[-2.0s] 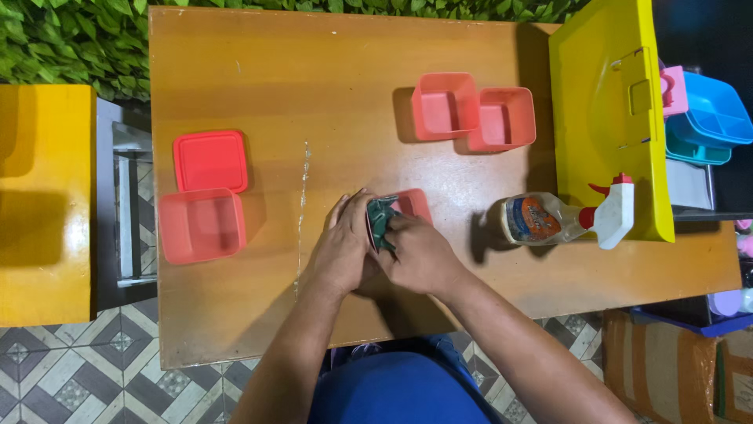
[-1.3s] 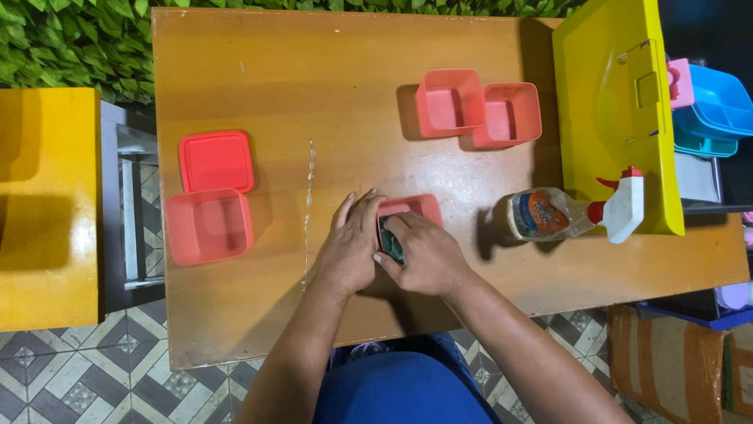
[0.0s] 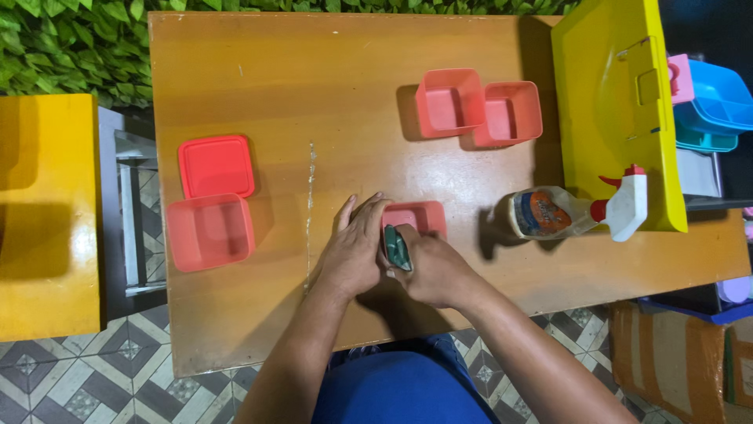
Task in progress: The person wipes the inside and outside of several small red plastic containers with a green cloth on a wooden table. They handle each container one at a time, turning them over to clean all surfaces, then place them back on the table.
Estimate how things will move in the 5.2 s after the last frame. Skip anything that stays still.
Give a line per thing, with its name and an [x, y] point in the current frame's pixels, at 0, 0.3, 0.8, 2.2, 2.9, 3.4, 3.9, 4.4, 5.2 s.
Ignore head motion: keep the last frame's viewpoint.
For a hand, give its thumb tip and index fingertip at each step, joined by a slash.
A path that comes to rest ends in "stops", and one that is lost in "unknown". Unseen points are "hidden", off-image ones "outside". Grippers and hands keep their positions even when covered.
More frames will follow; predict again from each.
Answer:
green cloth: [398, 247] [399, 246] [398, 246] [404, 267] [405, 265] [412, 268] [390, 254] [390, 255] [390, 260]
left hand: [393, 260]/[384, 200] [396, 255]/[387, 200] [391, 252]/[389, 202] [406, 264]/[392, 205] [400, 272]/[406, 205] [400, 273]/[405, 213] [381, 255]/[378, 208] [379, 258]/[379, 215] [380, 269]/[377, 213]
right hand: [394, 270]/[396, 245] [390, 268]/[394, 249] [387, 270]/[392, 246] [430, 282]/[402, 266] [420, 279]/[402, 260] [439, 284]/[413, 262] [391, 283]/[381, 254] [383, 284]/[378, 242] [384, 284]/[388, 263]

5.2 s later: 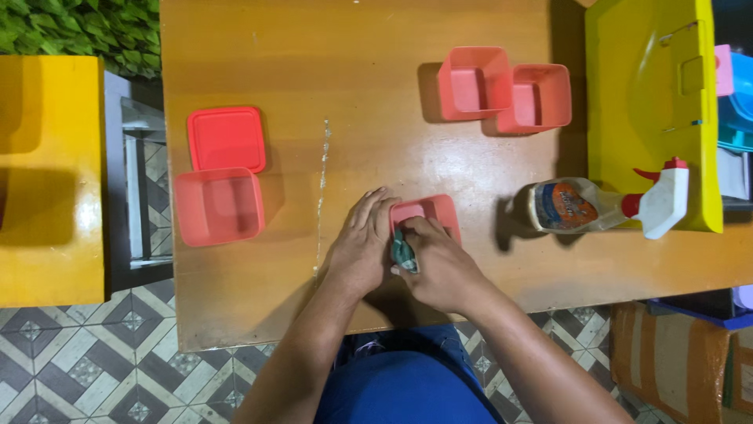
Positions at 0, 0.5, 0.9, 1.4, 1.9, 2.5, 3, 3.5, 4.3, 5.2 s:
small red plastic container: [425, 226] [425, 226] [423, 225] [419, 228] [422, 229] [421, 217] [419, 215] [415, 217] [408, 226] [405, 225]
green cloth: [404, 250] [402, 256] [405, 260] [407, 262] [411, 266] [400, 231] [393, 239] [399, 242] [411, 255] [410, 263]
left hand: [390, 258]/[391, 201] [394, 251]/[392, 201] [389, 252]/[390, 201] [392, 253]/[388, 200] [393, 254]/[392, 199] [385, 256]/[382, 190] [397, 249]/[385, 196] [382, 238]/[382, 191] [403, 264]/[381, 201] [398, 252]/[375, 200]
right hand: [396, 274]/[401, 253] [398, 272]/[402, 251] [416, 275]/[405, 265] [411, 272]/[402, 261] [423, 271]/[414, 262] [389, 246]/[391, 228] [402, 262]/[398, 248] [393, 256]/[402, 244] [417, 273]/[409, 250] [419, 269]/[418, 258]

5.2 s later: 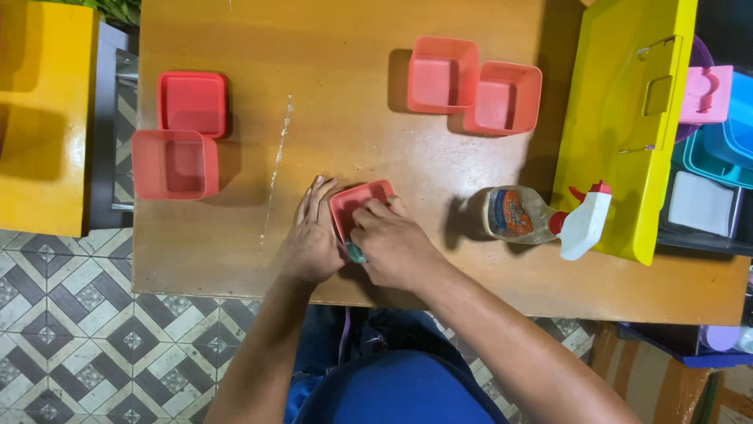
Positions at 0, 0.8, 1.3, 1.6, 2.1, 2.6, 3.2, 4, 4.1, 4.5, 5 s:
small red plastic container: [364, 212] [366, 216] [384, 210] [368, 212] [361, 215] [365, 213] [365, 206] stops
green cloth: [355, 252] [361, 250] [362, 238] [345, 231] [359, 197] [349, 226] [419, 223] [351, 226] [352, 225] [344, 211] [338, 212]
left hand: [354, 238]/[334, 183] [367, 249]/[339, 184] [350, 242]/[343, 184] [354, 235]/[338, 180] [368, 248]/[334, 186] [353, 232]/[332, 189] [349, 238]/[331, 188] [354, 233]/[329, 187] [354, 233]/[328, 186] [363, 239]/[325, 185] [348, 225]/[332, 186]
right hand: [364, 259]/[365, 248] [379, 254]/[372, 244] [371, 244]/[371, 230] [335, 234]/[343, 216] [371, 213]/[373, 196] [359, 241]/[354, 216] [362, 235]/[364, 225] [356, 244]/[344, 215] [365, 242]/[357, 219] [353, 220]/[353, 201] [350, 214]/[347, 193]

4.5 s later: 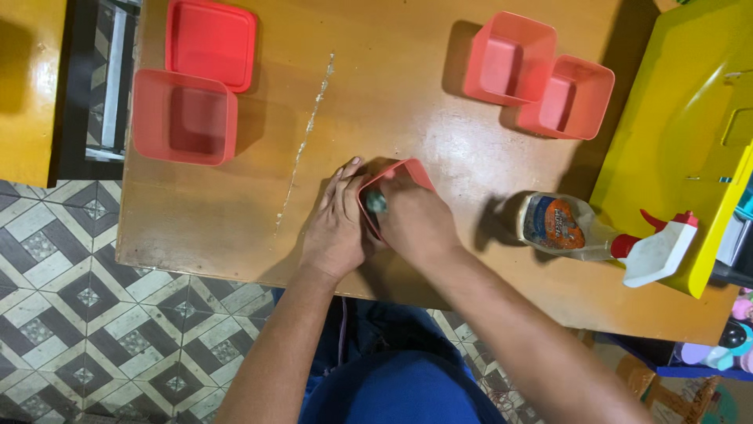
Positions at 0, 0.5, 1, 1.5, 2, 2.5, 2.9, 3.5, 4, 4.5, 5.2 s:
small red plastic container: [398, 198] [399, 200] [402, 200] [400, 199] [401, 203] [399, 205] [396, 205] [403, 204] [402, 205] [398, 200] [400, 171]
green cloth: [376, 203] [373, 203] [376, 220] [379, 214] [464, 225] [449, 225] [468, 229] [385, 233] [377, 222] [384, 215] [371, 185]
left hand: [392, 235]/[361, 172] [375, 217]/[367, 174] [379, 216]/[369, 171] [378, 222]/[363, 173] [379, 227]/[366, 173] [379, 228]/[366, 177] [380, 232]/[367, 178] [369, 218]/[366, 175] [369, 235]/[368, 157] [382, 234]/[364, 156] [368, 217]/[364, 175]
right hand: [386, 213]/[387, 193] [385, 208]/[386, 185] [388, 228]/[388, 213] [384, 228]/[392, 219] [402, 229]/[409, 220] [393, 203]/[395, 181] [399, 233]/[410, 227] [387, 250]/[384, 235] [366, 251]/[387, 190] [383, 225]/[374, 206] [362, 196]/[372, 170]

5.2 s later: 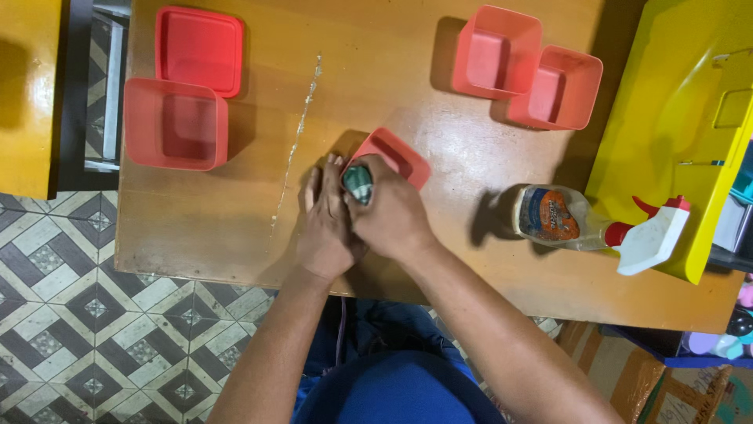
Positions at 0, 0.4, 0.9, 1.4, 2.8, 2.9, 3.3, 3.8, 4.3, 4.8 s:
small red plastic container: [387, 168] [389, 175] [381, 175] [384, 176] [376, 174] [370, 179] [363, 179] [371, 185] stops
green cloth: [358, 183] [365, 196] [355, 197] [354, 198] [352, 184] [344, 191] [355, 219] [362, 215] [349, 206] [355, 210]
left hand: [358, 215]/[351, 174] [366, 213]/[356, 167] [364, 213]/[348, 167] [362, 213]/[353, 169] [369, 223]/[317, 156] [367, 207]/[320, 158] [373, 216]/[322, 161] [379, 225]/[322, 167] [364, 211]/[330, 169] [361, 205]/[331, 170]
right hand: [350, 194]/[358, 168] [356, 214]/[358, 201] [343, 218]/[347, 196] [339, 210]/[351, 182] [331, 191]/[348, 176] [327, 198]/[339, 182] [382, 236]/[358, 215] [375, 240]/[351, 200] [360, 219]/[351, 198] [350, 224]/[365, 213]

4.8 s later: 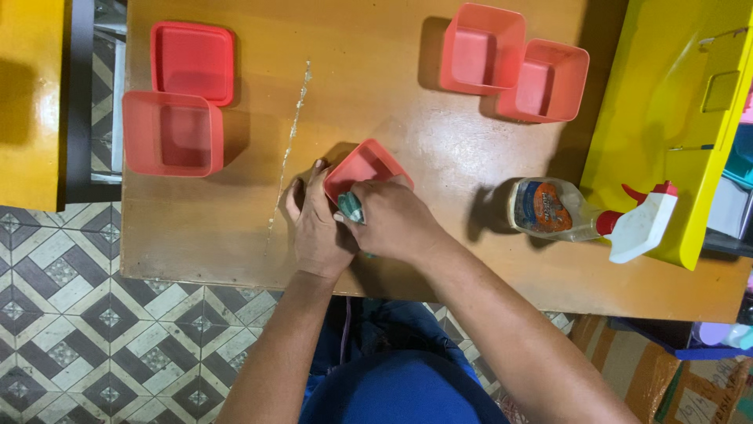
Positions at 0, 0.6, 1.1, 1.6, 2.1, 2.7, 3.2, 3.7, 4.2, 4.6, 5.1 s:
green cloth: [351, 207] [345, 202] [354, 208] [359, 211] [361, 214] [404, 192] [371, 176] [368, 170] [364, 171] [365, 173] [379, 167]
left hand: [357, 202]/[325, 169] [354, 202]/[322, 163] [355, 205]/[326, 160] [361, 212]/[332, 162] [361, 217]/[332, 162] [382, 218]/[341, 158] [380, 219]/[340, 157] [379, 217]/[338, 158] [382, 219]/[340, 158] stops
right hand: [346, 221]/[361, 210] [342, 208]/[335, 190] [349, 214]/[356, 202] [359, 237]/[366, 213] [359, 234]/[357, 213] [401, 207]/[385, 186] [399, 203]/[398, 137] [397, 179]/[397, 147] [390, 172]/[391, 151] [390, 175]/[384, 154] [390, 190]/[399, 135]

